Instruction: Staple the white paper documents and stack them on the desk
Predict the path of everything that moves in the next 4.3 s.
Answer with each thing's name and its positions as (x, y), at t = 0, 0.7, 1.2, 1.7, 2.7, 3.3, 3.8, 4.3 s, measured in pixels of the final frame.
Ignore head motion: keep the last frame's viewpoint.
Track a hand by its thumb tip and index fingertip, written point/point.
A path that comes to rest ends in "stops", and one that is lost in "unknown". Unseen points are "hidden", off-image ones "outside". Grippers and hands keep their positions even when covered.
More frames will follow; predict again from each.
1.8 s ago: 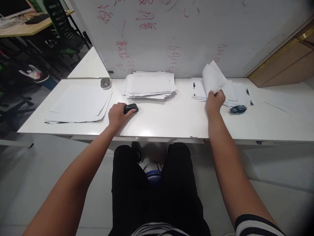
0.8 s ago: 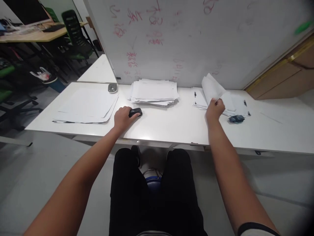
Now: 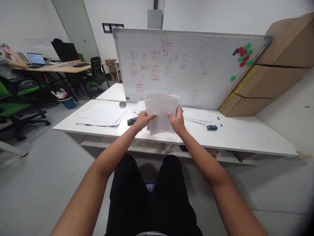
black stapler: (132, 121) (132, 121) (132, 121) (132, 121) (132, 121) (136, 119) (139, 120) (140, 122)
set of white paper sheets: (161, 113) (159, 111) (156, 116) (155, 116) (160, 122) (156, 127) (154, 128) (153, 130)
left hand: (157, 114)/(156, 113) (153, 116)/(151, 114) (151, 118)/(146, 117) (151, 118)/(148, 116) (153, 124)/(147, 122) (134, 120)/(134, 118) (137, 122)/(137, 119) (138, 121)/(139, 121)
right hand: (169, 112)/(173, 104) (166, 117)/(168, 115) (165, 123)/(165, 122) (164, 125)/(167, 120) (170, 125)/(170, 126) (168, 127)/(168, 128) (165, 127)/(166, 128) (163, 128)/(164, 129)

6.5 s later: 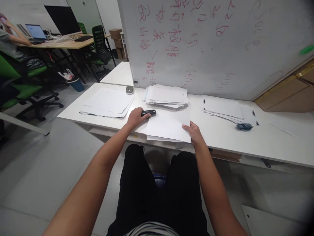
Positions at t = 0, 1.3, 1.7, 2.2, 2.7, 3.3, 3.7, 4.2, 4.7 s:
set of white paper sheets: (169, 125) (173, 121) (174, 121) (174, 99) (170, 94) stops
left hand: (149, 114)/(143, 115) (144, 108)/(139, 113) (150, 115)/(143, 115) stops
right hand: (182, 125)/(182, 122) (186, 125)/(187, 121) (187, 125)/(187, 120) (188, 103)/(188, 98) (188, 93)/(196, 86) (208, 108)/(214, 105) (215, 110)/(224, 103) (206, 110)/(215, 106) (211, 108)/(211, 108)

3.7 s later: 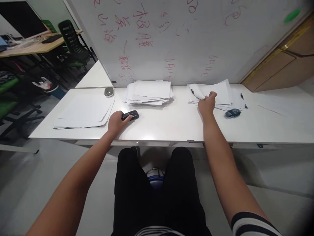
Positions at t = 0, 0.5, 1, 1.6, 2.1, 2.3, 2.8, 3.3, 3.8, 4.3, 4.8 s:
set of white paper sheets: (210, 92) (208, 93) (203, 94) (205, 85) (216, 74) (211, 75) (199, 78) (214, 75) (196, 91) (199, 90) (196, 92)
right hand: (202, 100)/(210, 91) (192, 101)/(201, 95) (198, 99)/(198, 98) (208, 93)/(211, 89) (221, 89)/(207, 94) unknown

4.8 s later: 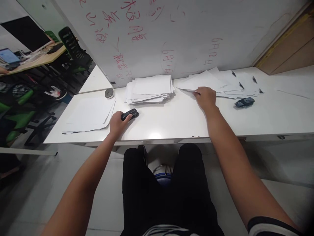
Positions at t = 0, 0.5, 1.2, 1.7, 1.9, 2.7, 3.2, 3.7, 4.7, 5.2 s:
black stapler: (130, 115) (130, 115) (117, 128) (117, 128) (117, 128) (117, 128) (117, 128) (117, 128) (129, 120) (134, 118)
set of white paper sheets: (199, 83) (204, 75) (163, 110) (157, 113) (158, 105) (165, 107) (164, 107) (164, 109) (160, 120) (160, 120)
left hand: (130, 115)/(124, 118) (130, 115)/(125, 118) (140, 127)/(147, 120) (136, 127)/(136, 120) (134, 126)/(133, 114) (149, 121)/(148, 115) (151, 124)/(151, 121) (142, 119)/(139, 111) (136, 119)/(134, 115) (139, 112)/(136, 114)
right hand: (195, 93)/(193, 92) (210, 81)/(207, 80) (188, 119)/(182, 118) (181, 127)/(181, 118) (175, 128)/(177, 123) (178, 113)/(177, 113) (177, 116)/(178, 114) (178, 115)/(177, 116) (171, 122)/(170, 120) (172, 122)/(170, 121)

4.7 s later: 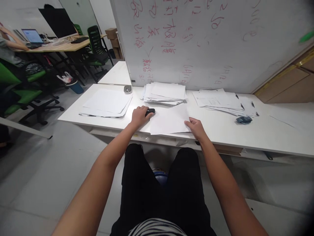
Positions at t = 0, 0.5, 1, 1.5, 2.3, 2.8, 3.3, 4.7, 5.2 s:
black stapler: (148, 112) (150, 112) (151, 112) (151, 112) (151, 109) (152, 107) (152, 107) (152, 108) hidden
set of white paper sheets: (170, 120) (170, 120) (171, 120) (173, 118) (160, 92) stops
set of printed white paper sheets: (212, 98) (212, 98) (212, 98) (212, 98) (212, 98) (216, 95) (213, 96) (205, 86) (197, 124)
left hand: (152, 113)/(149, 110) (154, 108)/(150, 110) (150, 106)/(149, 111) (147, 104)/(148, 110) (148, 102)/(148, 108) (148, 101)/(148, 106) (148, 100)/(148, 106) (149, 101)/(149, 105) (179, 114)/(180, 113)
right hand: (184, 121)/(182, 120) (184, 121)/(182, 121) (185, 121)/(182, 120) (195, 120)/(194, 120) (194, 93)/(202, 84) (205, 101)/(205, 101) (214, 103)/(216, 95) (212, 93)/(208, 95) (260, 102)/(247, 122)

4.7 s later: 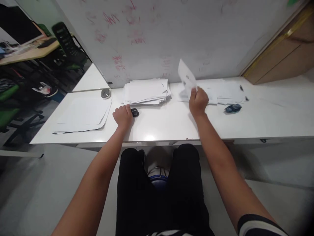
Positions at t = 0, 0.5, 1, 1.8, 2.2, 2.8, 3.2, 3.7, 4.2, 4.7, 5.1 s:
black stapler: (133, 113) hidden hidden (112, 124) (112, 124) (126, 116) (125, 118) (131, 117) (128, 115) (124, 118) (124, 117)
set of printed white paper sheets: (187, 77) hidden hidden (121, 149) (169, 150) (144, 134) (138, 131) (140, 134) (142, 133) (140, 136) (138, 134)
left hand: (127, 106)/(129, 109) (128, 143)/(140, 133) (126, 123)/(133, 119) (124, 113)/(130, 115) (129, 120)/(122, 114) (129, 115)/(125, 112) (129, 116)/(126, 114) (126, 101)/(118, 98) (119, 100)/(115, 97) (124, 122)/(122, 116) (123, 120)/(121, 114)
right hand: (193, 86)/(191, 89) (230, 124)/(223, 137) (175, 137)/(177, 117) (175, 142)/(176, 118) (185, 136)/(184, 134) (169, 127)/(170, 127) (162, 124)/(163, 124) (160, 124)/(163, 123) (159, 126)/(161, 125) (159, 124)/(159, 122) (161, 122)/(161, 121)

